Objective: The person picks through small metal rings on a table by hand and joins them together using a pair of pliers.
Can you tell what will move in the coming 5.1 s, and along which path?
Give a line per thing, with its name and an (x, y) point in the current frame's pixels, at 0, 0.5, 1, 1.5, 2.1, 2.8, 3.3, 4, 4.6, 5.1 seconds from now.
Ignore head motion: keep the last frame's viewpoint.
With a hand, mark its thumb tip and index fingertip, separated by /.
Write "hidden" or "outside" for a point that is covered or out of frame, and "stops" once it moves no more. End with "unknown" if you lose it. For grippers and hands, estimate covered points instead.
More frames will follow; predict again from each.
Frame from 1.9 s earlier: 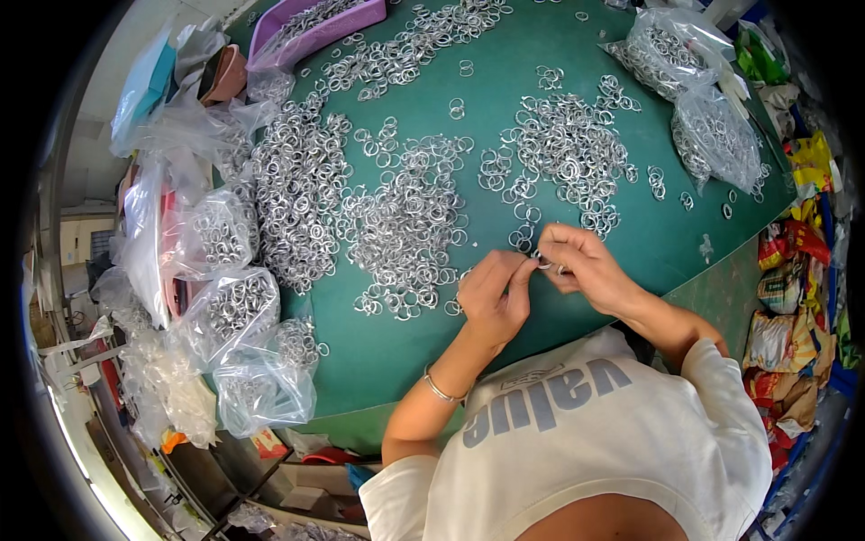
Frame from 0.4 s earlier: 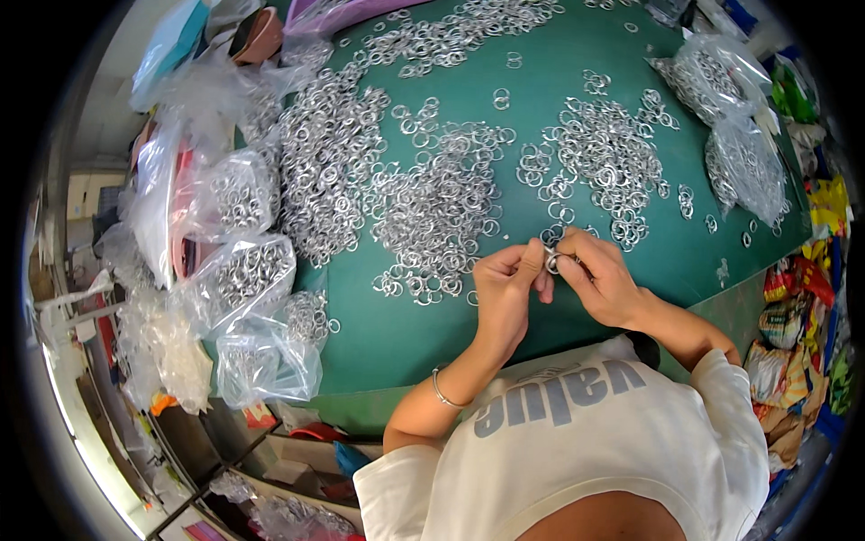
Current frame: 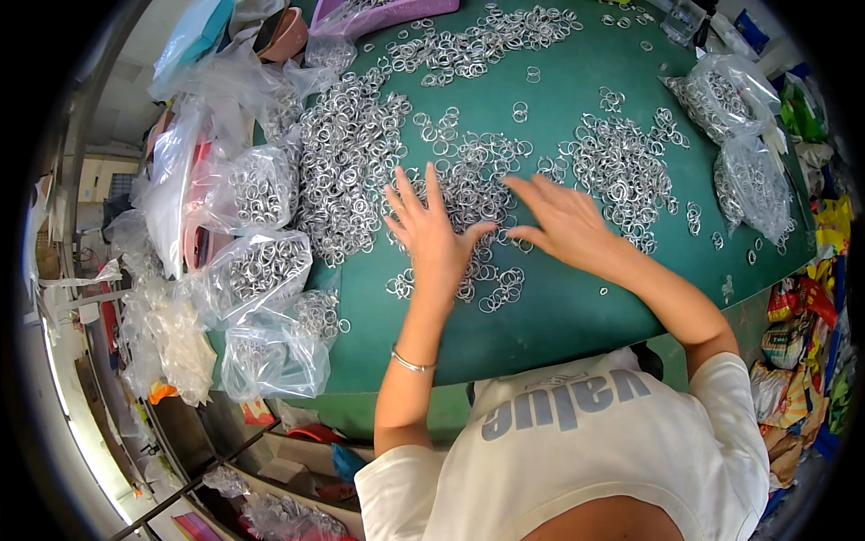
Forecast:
heap of silver rings: (466, 203) (480, 249) (503, 246) (501, 262) (499, 265) (461, 232) (427, 219) (446, 221) (446, 229) (473, 164)
left hand: (481, 217)/(443, 177) (535, 268)/(551, 235) (531, 273)/(539, 231) (436, 285)/(423, 257) (508, 311)/(504, 276) (452, 249)/(459, 237) (414, 214)/(409, 194) (459, 226)/(456, 199) (559, 217)/(571, 175) (455, 159)/(464, 139)
right hand: (513, 234)/(510, 185) (576, 213)/(577, 189) (558, 255)/(547, 215) (612, 170)/(616, 136) (552, 228)/(549, 219) (595, 208)/(599, 195) (556, 257)/(563, 251) (632, 207)/(632, 192) (619, 260)/(635, 240) (658, 221)/(652, 221)

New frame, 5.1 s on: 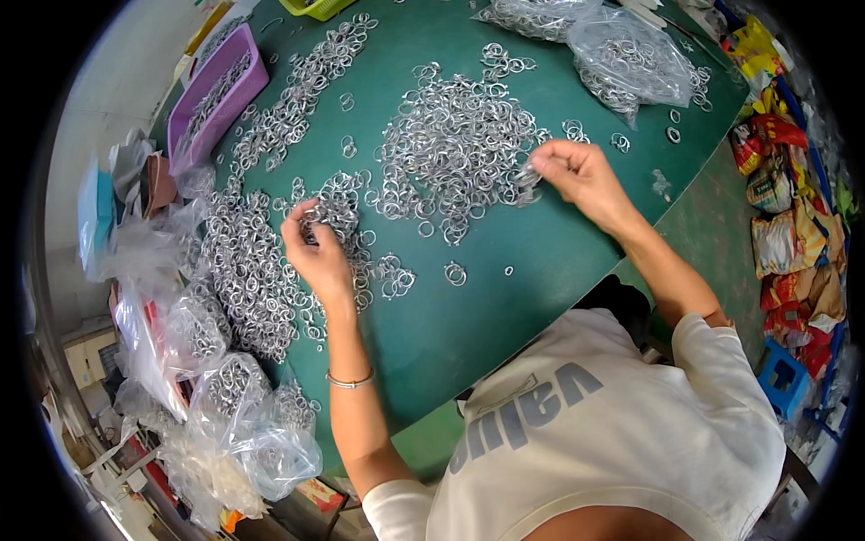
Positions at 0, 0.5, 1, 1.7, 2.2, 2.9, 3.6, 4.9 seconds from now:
small bunch of silver rings: hidden hidden hidden hidden hidden hidden (538, 142) (580, 195)
heap of silver rings: (334, 219) (318, 230) (334, 242) (350, 228) (342, 225) (376, 212) (385, 204) (393, 206)
left hand: (316, 225)/(313, 203) (284, 222)/(270, 208) (319, 248)/(310, 226) (397, 225)/(386, 198) (479, 142)/(479, 112) (394, 231)/(403, 210) (450, 217)/(455, 188) (571, 203)/(578, 162)
right hand: (532, 166)/(529, 168) (443, 236)/(443, 225) (473, 169)/(476, 184) (534, 104)/(534, 93) (488, 241)/(476, 219) (521, 112)/(530, 107) (531, 140)/(531, 151) (585, 197)/(588, 199)

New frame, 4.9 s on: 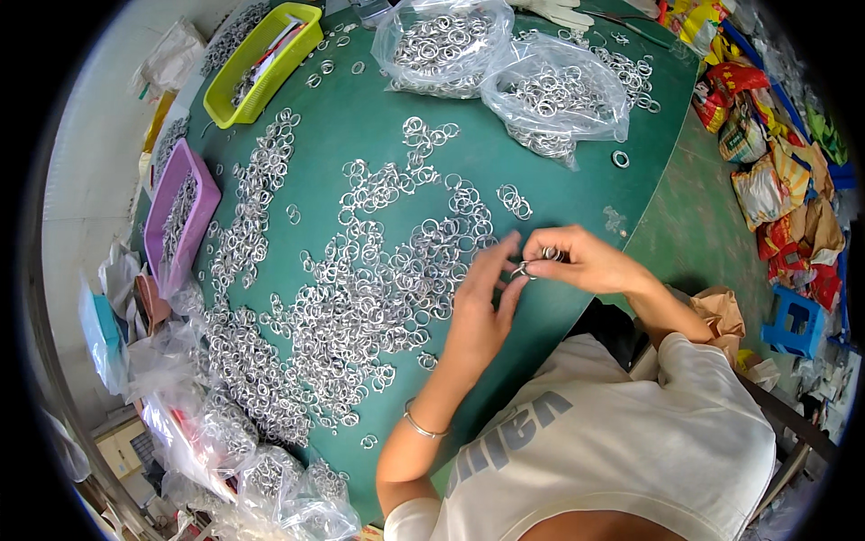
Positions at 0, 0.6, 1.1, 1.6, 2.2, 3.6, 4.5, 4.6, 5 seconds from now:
dark long-nose pliers: (627, 26) (627, 26) (627, 26) (627, 26) (627, 26) (627, 26) (614, 23) (602, 21) (606, 4)
small bunch of silver rings: (524, 268) (509, 277) (504, 304) hidden hidden hidden hidden hidden hidden
heap of silver rings: (362, 304) (362, 304) (362, 304) (344, 321) stops
left hand: (517, 277)/(515, 236) (499, 284)/(511, 283) (494, 325)/(501, 303) (374, 331)/(361, 316) (352, 328)/(338, 316) (442, 369)/(421, 344) (418, 432)/(389, 435) (416, 438)/(388, 443) (416, 430)/(387, 440)
right hand: (529, 270)/(533, 267) (513, 274)/(516, 273) (509, 302)/(514, 297) (479, 308)/(474, 287) (437, 318)/(433, 308) (435, 325)/(404, 307) (628, 27)/(622, 4) (619, 28)/(611, 8) (627, 13)/outside

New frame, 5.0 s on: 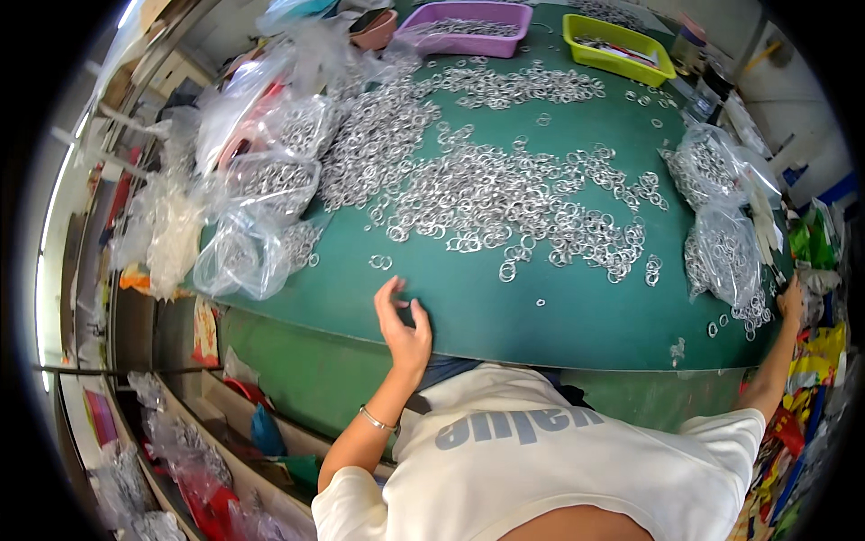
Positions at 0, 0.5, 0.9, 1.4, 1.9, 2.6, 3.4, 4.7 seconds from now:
dark long-nose pliers: (781, 280) (726, 277) (543, 272) (454, 262) (464, 255) (459, 270) (454, 269) (433, 306)
linked silver rings: (380, 262) (380, 262) (389, 261) (423, 284) (431, 287) (423, 285) (429, 295) (404, 276)
left hand: (412, 305)/(394, 278) (386, 274)/(372, 252) (384, 257)/(386, 253) (406, 287)/(414, 285) (426, 303)/(430, 295) (419, 286)/(423, 271) (422, 298)/(427, 289) (400, 286)/(400, 270)
right hand: (785, 298)/(793, 274) (818, 300)/(822, 308) (554, 281)/(551, 282) (437, 291)/(441, 293) (442, 287)/(441, 283) (439, 285)/(444, 291) (438, 290)/(439, 299) (428, 319)/(429, 305)

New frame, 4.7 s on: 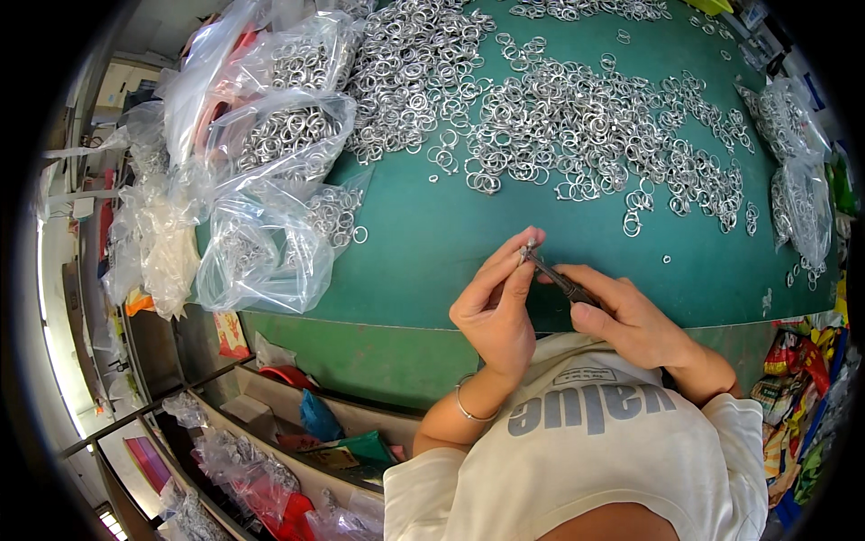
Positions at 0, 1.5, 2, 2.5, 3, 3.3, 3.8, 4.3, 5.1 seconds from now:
dark long-nose pliers: (573, 289) (592, 276) (591, 280) (587, 272) (624, 245) (603, 236) (613, 250) (603, 263) (587, 185)
linked silver rings: (528, 252) (568, 275) (564, 282) (559, 273) (517, 255) (567, 265) (567, 264) (568, 257) (516, 232)
left hand: (523, 266)/(522, 244) (575, 294)/(567, 255) (574, 303)/(570, 260) (569, 294)/(562, 251) (536, 269)/(526, 231) (572, 279)/(564, 235) (562, 271)/(560, 244) (552, 261)/(559, 245) (527, 258)/(522, 235)
right hand: (571, 309)/(554, 282) (603, 277)/(589, 241) (589, 277)/(585, 242) (594, 268)/(589, 241) (601, 256)/(601, 245) (573, 251)/(555, 247) (578, 261)/(582, 258) (592, 276)/(583, 263) (563, 181)/(556, 168)

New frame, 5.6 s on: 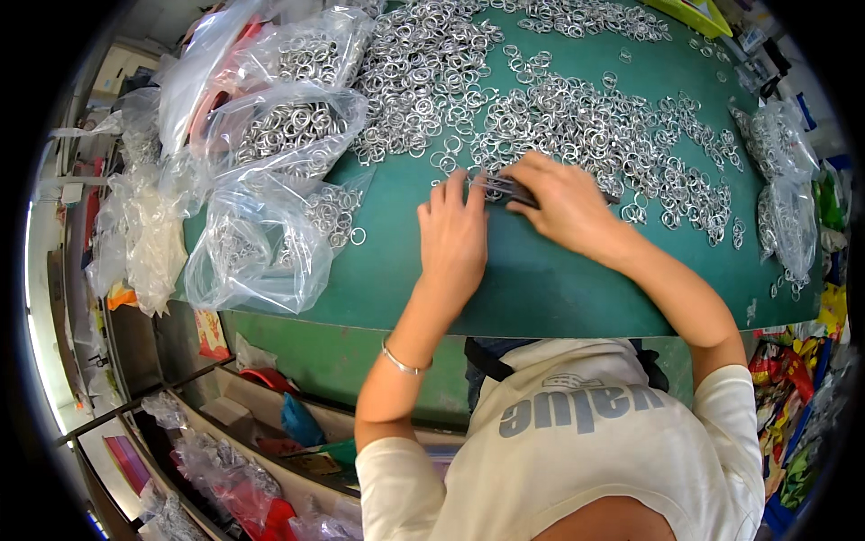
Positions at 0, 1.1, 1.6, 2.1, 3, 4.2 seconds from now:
dark long-nose pliers: (527, 195) (601, 235) (616, 233) (617, 230) (607, 235) (583, 262)
linked silver rings: (484, 187) (545, 228) (569, 245) (571, 242) (564, 256) (564, 263)
left hand: (480, 215)/(478, 184) (517, 234)/(532, 218) (557, 259)/(562, 240) (567, 261)/(565, 232) (549, 258)/(544, 232) (571, 279)/(560, 244)
right hand: (520, 203)/(517, 179) (566, 237)/(563, 236) (578, 236)/(575, 233) (579, 233)/(583, 239) (569, 244)/(574, 243) (583, 275)/(579, 247)

